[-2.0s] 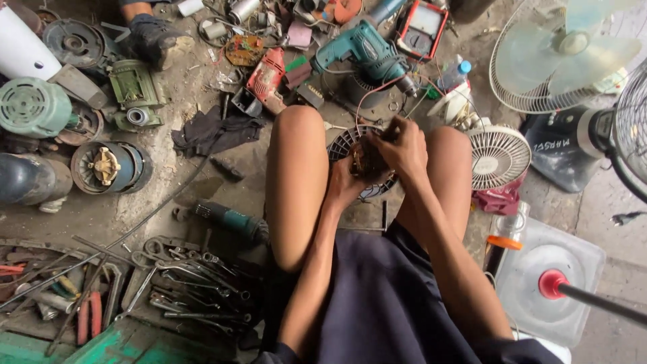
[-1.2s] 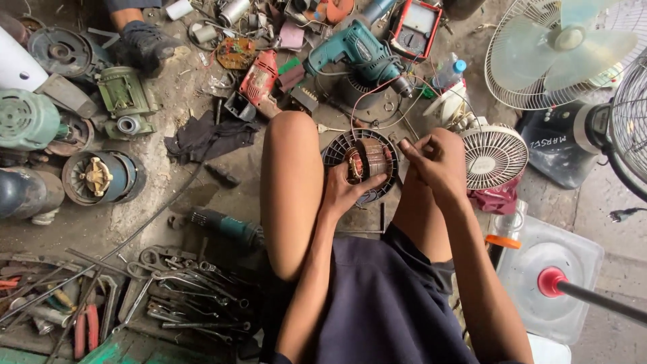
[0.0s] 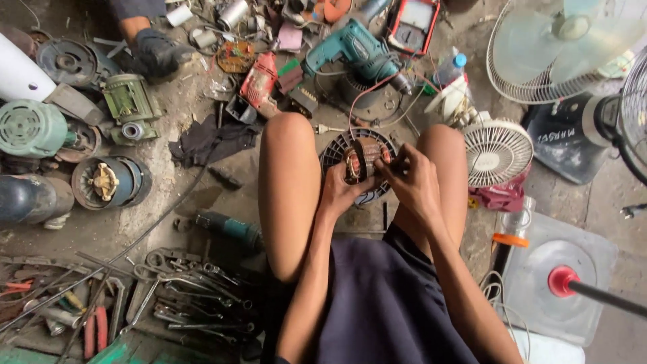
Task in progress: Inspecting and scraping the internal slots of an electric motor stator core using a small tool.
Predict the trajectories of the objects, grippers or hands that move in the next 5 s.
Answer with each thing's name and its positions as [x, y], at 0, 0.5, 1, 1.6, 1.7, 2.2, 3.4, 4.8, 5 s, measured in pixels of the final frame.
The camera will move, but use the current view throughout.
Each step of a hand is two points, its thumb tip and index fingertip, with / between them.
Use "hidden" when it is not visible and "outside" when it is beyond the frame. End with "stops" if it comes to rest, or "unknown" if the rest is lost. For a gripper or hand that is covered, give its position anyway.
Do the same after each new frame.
small dark scraping tool: hidden hidden hidden hidden hidden hidden hidden [473, 183] [484, 172]
right hand: [375, 162]/[393, 164] [376, 163]/[387, 156] [375, 167]/[385, 157] [373, 169]/[383, 158] [373, 168]/[382, 158] [370, 168]/[381, 156] [370, 167]/[381, 154] [500, 167]/[459, 167] [510, 157]/[474, 159]

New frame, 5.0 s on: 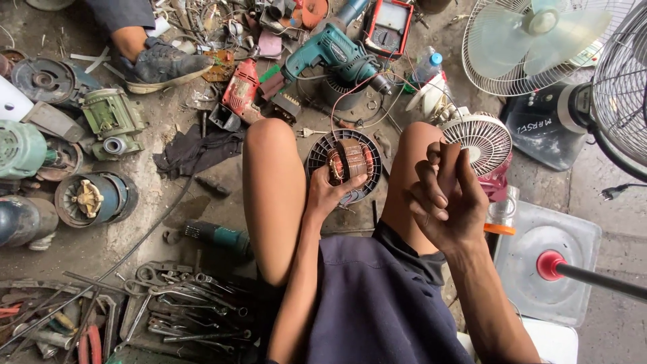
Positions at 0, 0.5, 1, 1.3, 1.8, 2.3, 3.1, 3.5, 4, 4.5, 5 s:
small dark scraping tool: [448, 168] [438, 165] [431, 164] [429, 166] [415, 163] [370, 166] hidden hidden hidden [378, 151] [378, 153]
left hand: [368, 179]/[349, 180] [369, 177]/[349, 179] [370, 178]/[350, 182] [370, 179]/[351, 182] [368, 178]/[351, 182] [364, 182]/[349, 180] [373, 179]/[362, 174] [376, 178]/[367, 171] [378, 177]/[364, 177] [369, 175]/[338, 184] [366, 181]/[338, 189]
right hand: [471, 152]/[438, 156] [467, 158]/[432, 150] [439, 162]/[429, 168] [440, 161]/[425, 176] [423, 155]/[406, 162] [362, 169]/[360, 163] [374, 169]/[362, 166] [368, 167]/[369, 161] [372, 162]/[371, 153] [369, 162]/[374, 153] [370, 167]/[374, 158]

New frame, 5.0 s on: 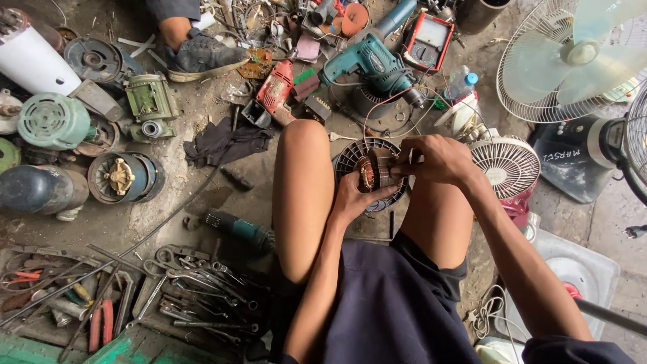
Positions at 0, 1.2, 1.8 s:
left hand: [401, 185]/[371, 191] [403, 187]/[382, 186] [396, 188]/[390, 159]

